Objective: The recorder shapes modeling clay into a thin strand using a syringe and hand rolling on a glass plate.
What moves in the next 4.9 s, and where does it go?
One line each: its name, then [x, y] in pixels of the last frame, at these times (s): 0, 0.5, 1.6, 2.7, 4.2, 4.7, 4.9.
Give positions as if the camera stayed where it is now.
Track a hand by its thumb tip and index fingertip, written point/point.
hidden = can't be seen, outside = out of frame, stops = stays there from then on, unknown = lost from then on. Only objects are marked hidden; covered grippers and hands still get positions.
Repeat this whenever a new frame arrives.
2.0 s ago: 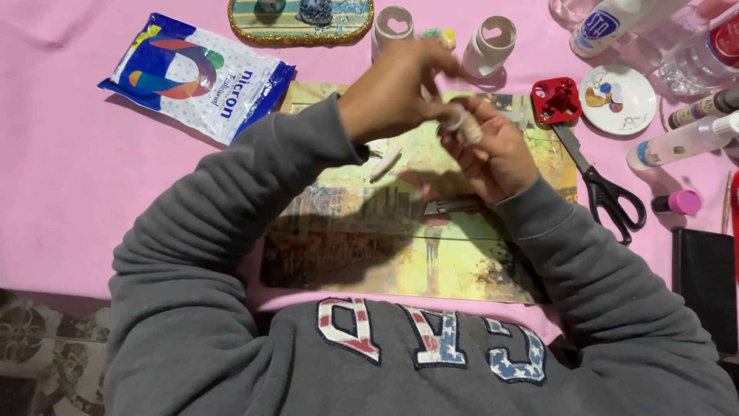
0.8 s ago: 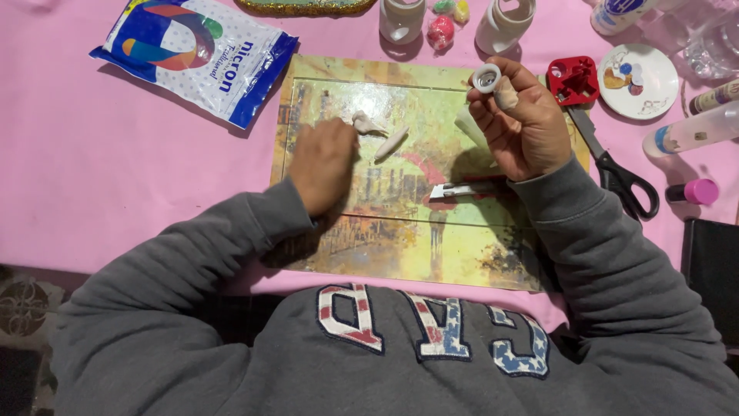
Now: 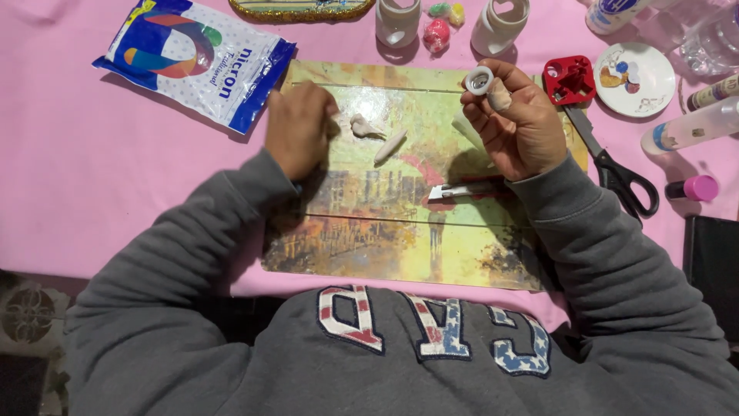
white syringe end cap: [478, 81] [477, 80] [454, 148] [431, 105] [427, 107] stops
translucent syringe barrel: [466, 129] [466, 129] hidden [478, 96] [471, 122] stops
left hand: [326, 114]/[327, 115] [319, 93]/[319, 96] [455, 156]/[461, 136] [437, 109]/[446, 76] [430, 121]/[435, 84] [431, 127]/[432, 93] [439, 137]/[447, 94]
right hand: [488, 89]/[482, 66] [483, 96]/[482, 63] [465, 148]/[461, 130] [483, 110]/[484, 88] [465, 124]/[463, 101] [460, 127]/[455, 109] [469, 124]/[464, 106]

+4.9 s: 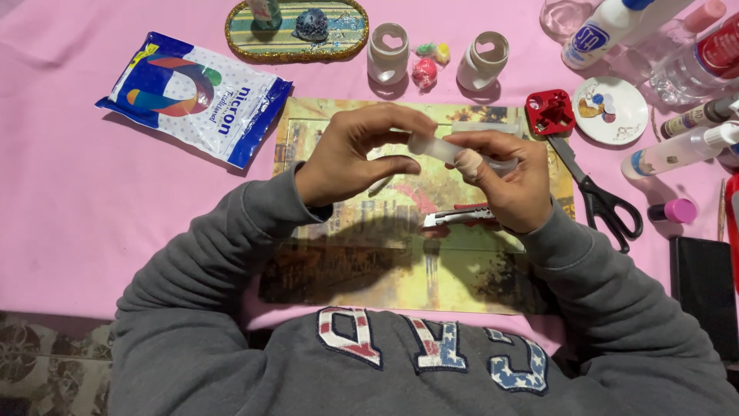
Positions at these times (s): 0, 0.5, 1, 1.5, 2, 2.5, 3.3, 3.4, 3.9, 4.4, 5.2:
translucent syringe barrel: [457, 155] [455, 159] [457, 157] [457, 161] [459, 160] [456, 158] [405, 200] [407, 201] [423, 183] [419, 174] [423, 173]
left hand: [429, 167]/[434, 128] [422, 163]/[420, 140] [422, 152]/[418, 129] [418, 156]/[417, 146] [419, 161]/[424, 136] [425, 164]/[429, 123] [416, 213]/[399, 204] [414, 216]/[400, 208] [404, 193]/[384, 182] [394, 151]/[393, 157] [399, 169]/[407, 148]
right hand: [456, 154]/[450, 137] [455, 154]/[449, 141] [452, 156]/[449, 141] [447, 159]/[441, 146] [450, 158]/[444, 144] [452, 156]/[446, 141] [420, 209]/[416, 195] [416, 218]/[412, 194] [418, 171]/[418, 165] [426, 170]/[414, 171] [421, 177]/[423, 148]

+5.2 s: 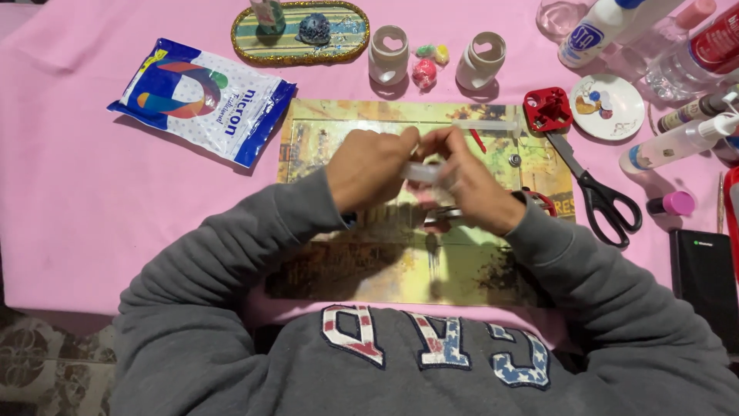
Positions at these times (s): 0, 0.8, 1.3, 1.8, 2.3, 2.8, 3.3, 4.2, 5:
translucent syringe barrel: [423, 173] [426, 170] [408, 159] [396, 154] [403, 152] [421, 178] [424, 191] [438, 201] [422, 199]
rolled length of white clay: hidden hidden hidden [403, 208] [417, 203] [432, 220] [435, 231] hidden [470, 202]
left hand: [399, 169]/[406, 148] [438, 180]/[443, 175] [435, 163]/[413, 100] [424, 158]/[436, 104] [427, 161]/[424, 103] [448, 193]/[438, 122] [455, 203]/[450, 126] [455, 216]/[477, 197] [448, 204]/[420, 208]
right hand: [420, 178]/[422, 148] [419, 148]/[412, 139] [428, 166]/[414, 134] [429, 160]/[444, 129] [448, 227]/[424, 140] [493, 207]/[449, 112] [513, 202]/[466, 94] [535, 101]/[500, 129] [454, 217]/[506, 199]

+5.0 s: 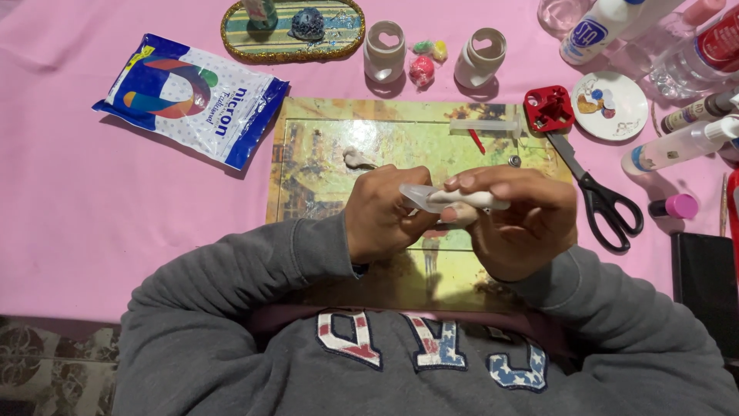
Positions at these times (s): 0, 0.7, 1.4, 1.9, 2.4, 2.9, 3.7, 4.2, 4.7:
translucent syringe barrel: [420, 198] [410, 186] [415, 162] [417, 179] [412, 192] [411, 188] hidden hidden hidden
translucent syringe plunger: [484, 125] [484, 125] [473, 117] [490, 192] [451, 213] [434, 214] [419, 215] hidden hidden
left hand: [446, 203]/[418, 207] [438, 201]/[409, 194] [417, 144]/[436, 179] [444, 202]/[413, 180] [421, 184]/[402, 193] [402, 185]/[399, 172] [395, 211]/[385, 197] [411, 212]/[402, 216] [426, 200]/[416, 198]
right hand: [452, 216]/[504, 196] [422, 209]/[429, 189] [496, 133]/[491, 112] [493, 203]/[476, 177] [446, 223]/[441, 212] [419, 203]/[408, 173] [429, 204]/[403, 212] [427, 201]/[422, 228] [431, 191]/[426, 219]

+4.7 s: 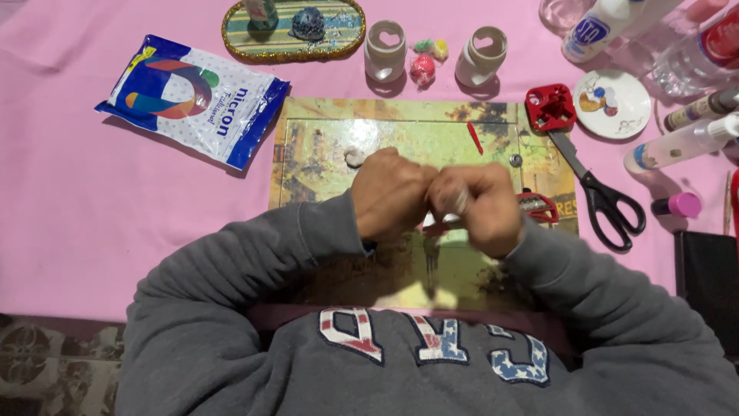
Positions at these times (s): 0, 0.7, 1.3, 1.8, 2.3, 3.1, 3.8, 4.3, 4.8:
white syringe end cap: hidden [409, 149] [411, 133] [405, 133] [406, 128] [405, 121] [405, 119] [406, 105] [404, 111]
translucent syringe barrel: hidden [438, 168] hidden hidden hidden hidden [438, 141] [437, 136] [418, 126]
translucent syringe plunger: hidden [491, 204] hidden hidden hidden hidden [484, 167] [477, 172] [464, 179]
left hand: [430, 199]/[421, 197] [461, 129]/[506, 159] [453, 114]/[428, 158] [445, 119]/[420, 152] [446, 114]/[422, 146] [446, 108]/[424, 142] [443, 93]/[446, 131] [446, 85]/[439, 121] [456, 110]/[464, 136]
right hand: [437, 189]/[431, 218] [548, 150]/[484, 194] [458, 188]/[453, 206] [447, 170]/[447, 199] [452, 168]/[448, 195] [459, 160]/[452, 191] [528, 134]/[455, 170] [527, 149]/[465, 178] [527, 140]/[459, 176]

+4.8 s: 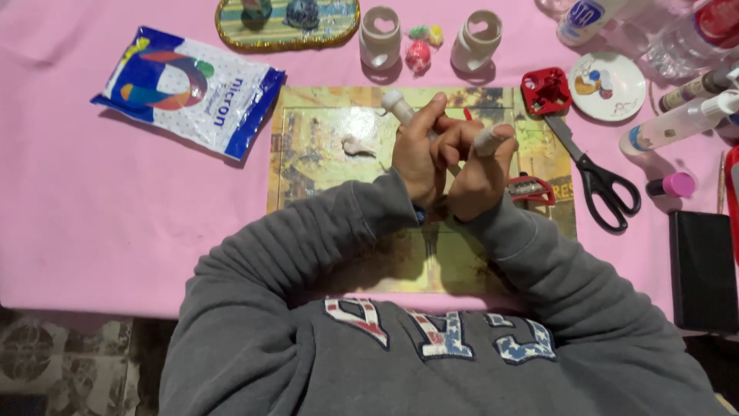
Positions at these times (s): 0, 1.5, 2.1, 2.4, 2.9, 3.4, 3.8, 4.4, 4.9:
white syringe end cap: [391, 101] [394, 101] [394, 97] [393, 96] [394, 92] [395, 94] [396, 93] [398, 94] [421, 117]
translucent syringe barrel: [406, 116] [408, 116] [408, 111] [408, 111] [409, 106] [409, 108] [411, 107] [412, 108] [457, 134]
translucent syringe plunger: [454, 169] hidden hidden hidden hidden hidden hidden hidden [502, 155]
rolled length of white clay: hidden [386, 119] [386, 132] [385, 131] [384, 130] [386, 134] [386, 133] [381, 134] [393, 138]
left hand: [444, 99]/[454, 125] [453, 100]/[451, 122] [450, 99]/[447, 121] [450, 98]/[447, 121] [450, 96]/[446, 120] [449, 94]/[446, 118] [454, 95]/[451, 119] [456, 97]/[455, 121] [461, 153]/[466, 168]
right hand: [516, 127]/[449, 166] [502, 114]/[459, 163] [500, 112]/[461, 162] [504, 113]/[461, 162] [494, 111]/[455, 161] [485, 106]/[453, 160] [482, 106]/[458, 157] [490, 102]/[469, 156] [561, 71]/[513, 134]

